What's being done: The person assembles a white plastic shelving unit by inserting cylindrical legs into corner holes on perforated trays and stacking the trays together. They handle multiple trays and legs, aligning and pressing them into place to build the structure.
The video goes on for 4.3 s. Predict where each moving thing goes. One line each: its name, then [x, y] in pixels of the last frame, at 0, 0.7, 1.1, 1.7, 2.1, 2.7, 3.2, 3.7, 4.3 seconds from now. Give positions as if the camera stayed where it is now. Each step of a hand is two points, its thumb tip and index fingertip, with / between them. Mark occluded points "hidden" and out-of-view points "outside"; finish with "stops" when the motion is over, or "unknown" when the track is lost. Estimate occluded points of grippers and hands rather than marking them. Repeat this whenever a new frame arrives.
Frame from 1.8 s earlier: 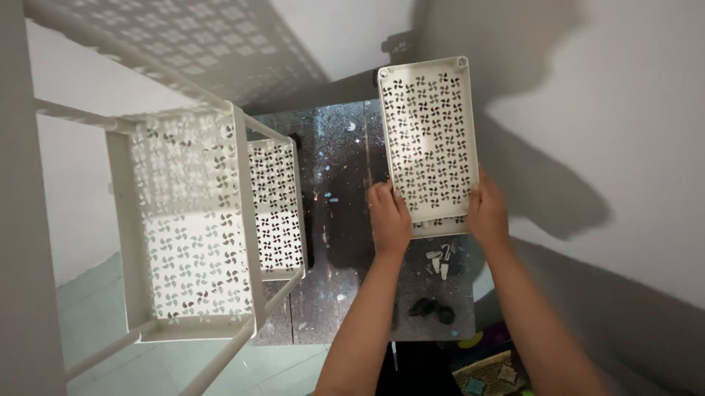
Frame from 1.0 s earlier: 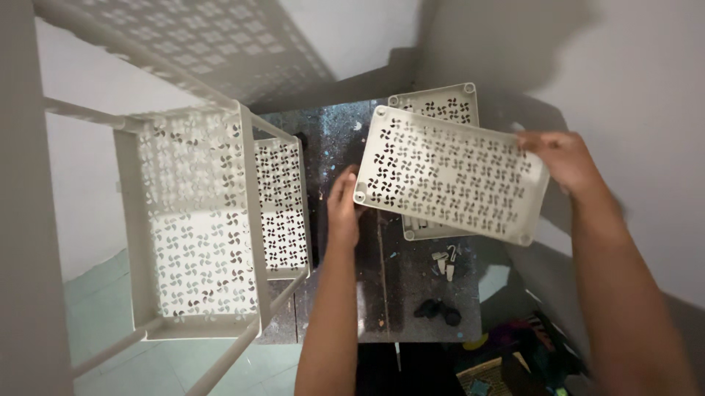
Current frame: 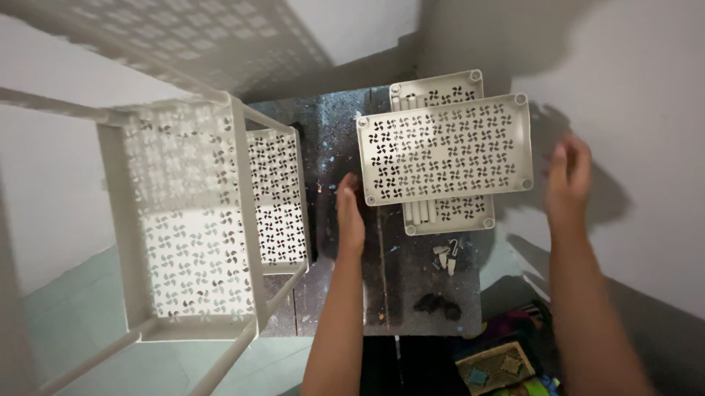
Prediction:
white perforated tray: hidden [227, 178] [280, 140] [239, 152] [258, 144] [248, 137] [228, 122] [264, 135] [344, 200]
white plastic shelving unit: [194, 218] [194, 218] [289, 283] [269, 305] [272, 296] [262, 291] [260, 286] [262, 301] [290, 291]
left hand: [347, 187]/[349, 173] [269, 308]/[263, 283] [183, 303]/[161, 270] [140, 345]/[163, 320] [155, 318]/[169, 307] [124, 349]/[164, 288] [89, 344]/[127, 285] [154, 334]/[162, 301] [84, 343]/[18, 348]
right hand: [560, 151]/[565, 138] [448, 287]/[453, 276] [351, 342]/[342, 298] [282, 382]/[297, 336] [295, 357]/[304, 322] [295, 334]/[304, 303] [260, 350]/[290, 311] outside/[301, 328] [521, 272]/[480, 222]

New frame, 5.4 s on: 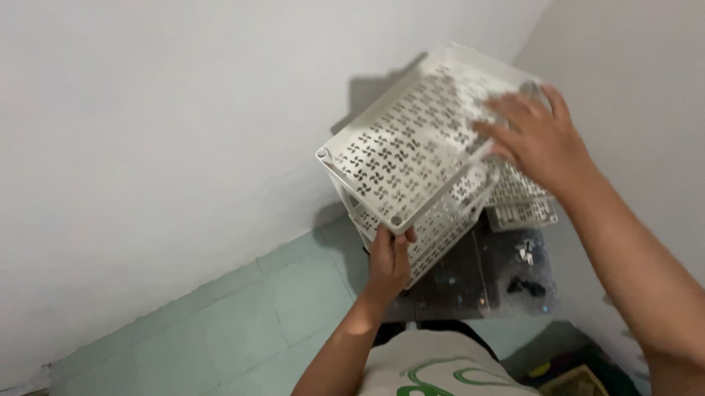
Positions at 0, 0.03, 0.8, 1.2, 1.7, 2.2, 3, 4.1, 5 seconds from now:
white perforated tray: [424, 137] [425, 133] [435, 140] [432, 156] [415, 162] [358, 172] [374, 169] [400, 153] [400, 148]
white plastic shelving unit: [435, 225] [436, 223] [402, 243] [410, 231] [421, 216] [433, 199] [430, 200] [379, 250] [398, 252]
left hand: [401, 231]/[407, 228] [405, 230]/[411, 227] [468, 250]/[466, 245] [473, 271]/[477, 259] [454, 270]/[458, 276] [409, 298]/[416, 278] [412, 277]/[412, 263] [457, 236]/[455, 234] [355, 235]/[357, 226]
right hand: [487, 146]/[470, 126] [486, 141]/[472, 121] [476, 184]/[490, 177] [451, 235]/[456, 227] [477, 212]/[469, 217] [522, 251]/[521, 252] [519, 248]/[509, 247] [445, 229]/[438, 207] [461, 213]/[440, 211]

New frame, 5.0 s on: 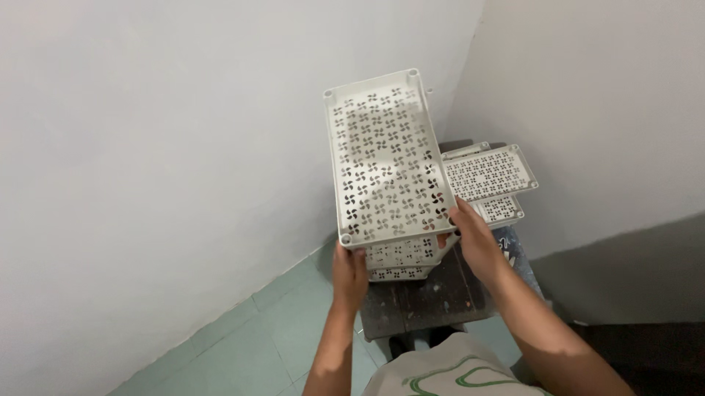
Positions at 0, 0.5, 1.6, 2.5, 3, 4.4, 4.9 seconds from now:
white perforated tray: [386, 160] [375, 166] [351, 171] [528, 130] [500, 154] [491, 162] [491, 162]
white plastic shelving unit: [399, 255] [404, 260] hidden [384, 212] [392, 203] stops
white cylindrical leg: hidden hidden [341, 260] [350, 264] [357, 255] stops
left hand: [356, 246]/[357, 238] [364, 251]/[364, 251] [380, 247]/[373, 244] [350, 273]/[350, 270] [343, 282]/[336, 278] [426, 310]/[390, 289] [452, 268]/[443, 231]
right hand: [450, 209]/[431, 211] [458, 208]/[453, 195] [366, 266]/[340, 248] [504, 182]/[502, 175] [489, 223]/[474, 205] [456, 285]/[448, 254] [471, 253]/[447, 271]

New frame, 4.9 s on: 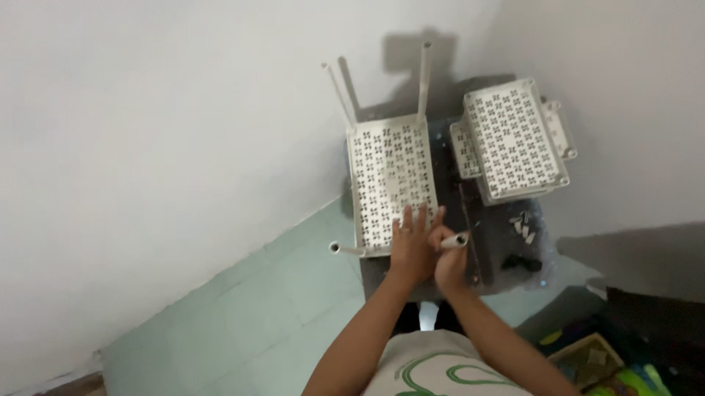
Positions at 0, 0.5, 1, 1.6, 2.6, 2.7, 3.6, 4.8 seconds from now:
white cylindrical leg: [449, 243] [452, 241] [448, 238] [455, 241] [497, 211] [545, 143] [490, 138] hidden
left hand: [447, 247]/[441, 211] [445, 249]/[445, 213] [447, 249]/[440, 221] [447, 248]/[447, 213] [447, 244]/[444, 209] [446, 245]/[444, 209] [452, 255]/[443, 213] [395, 277]/[365, 253]
right hand: [468, 236]/[442, 251] [468, 230]/[446, 245] [439, 228]/[452, 241] [479, 231]/[447, 245] [504, 175]/[492, 221] [548, 124]/[511, 177] [487, 138]/[492, 132] [427, 234]/[411, 224]

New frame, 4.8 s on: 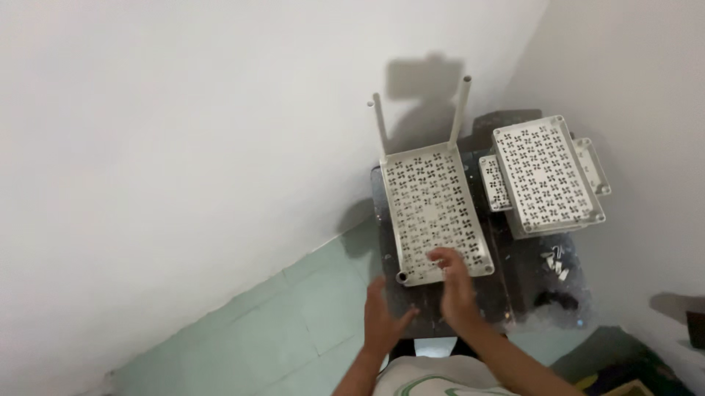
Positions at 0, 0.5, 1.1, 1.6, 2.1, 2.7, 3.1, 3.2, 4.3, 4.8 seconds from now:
white cylindrical leg: [403, 277] [405, 266] [408, 273] [405, 275] [489, 153] [524, 174] [517, 176] hidden hidden [512, 182]
white cylindrical leg: [459, 111] [459, 111] [459, 111] [459, 111] [459, 111] [459, 111] [459, 111] [459, 111] [491, 74] [555, 162]
left hand: [415, 308]/[385, 280] [404, 277]/[406, 249] [416, 276]/[403, 238] [406, 278]/[412, 260] [415, 282]/[393, 239] [410, 285]/[388, 248] [420, 279]/[397, 244] [445, 244]/[413, 208] [468, 181]/[447, 141] [394, 164]/[390, 156]
right hand: [455, 266]/[437, 254] [421, 253]/[405, 265] [423, 254]/[409, 273] [419, 260]/[401, 279] [486, 187]/[470, 190] [509, 175]/[516, 174] [510, 165]/[514, 173] [506, 134]/[499, 135] [498, 86]/[486, 95] [551, 181]/[564, 174]

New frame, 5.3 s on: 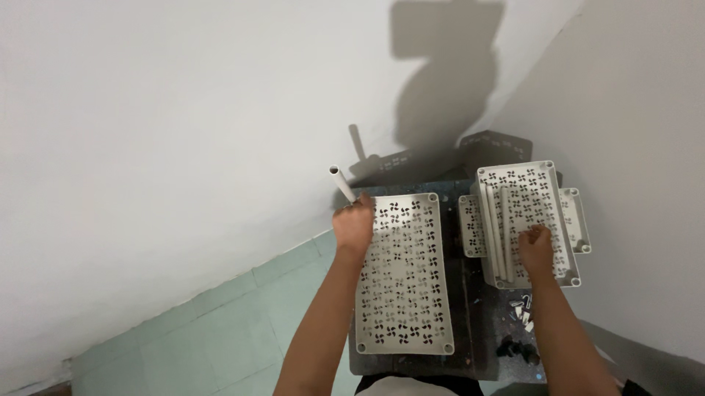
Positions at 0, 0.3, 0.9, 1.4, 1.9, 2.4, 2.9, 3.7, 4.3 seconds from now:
small white plastic piece: hidden [513, 221] [388, 234] [405, 254] [479, 179] hidden hidden hidden hidden
left hand: [361, 207]/[362, 198] [365, 203]/[364, 196] [375, 235]/[375, 229] [407, 256]/[408, 252] [374, 253]/[378, 251] [366, 224]/[348, 208] [365, 215]/[353, 203] [363, 215]/[343, 205] [360, 212]/[343, 205]
right hand: [521, 230]/[534, 224] [503, 214]/[506, 208] [399, 236]/[393, 226] [417, 254]/[413, 259] [470, 175]/[466, 177] [391, 210]/[389, 201] [386, 201]/[390, 198] [410, 164]/[415, 161] [382, 228]/[383, 223]

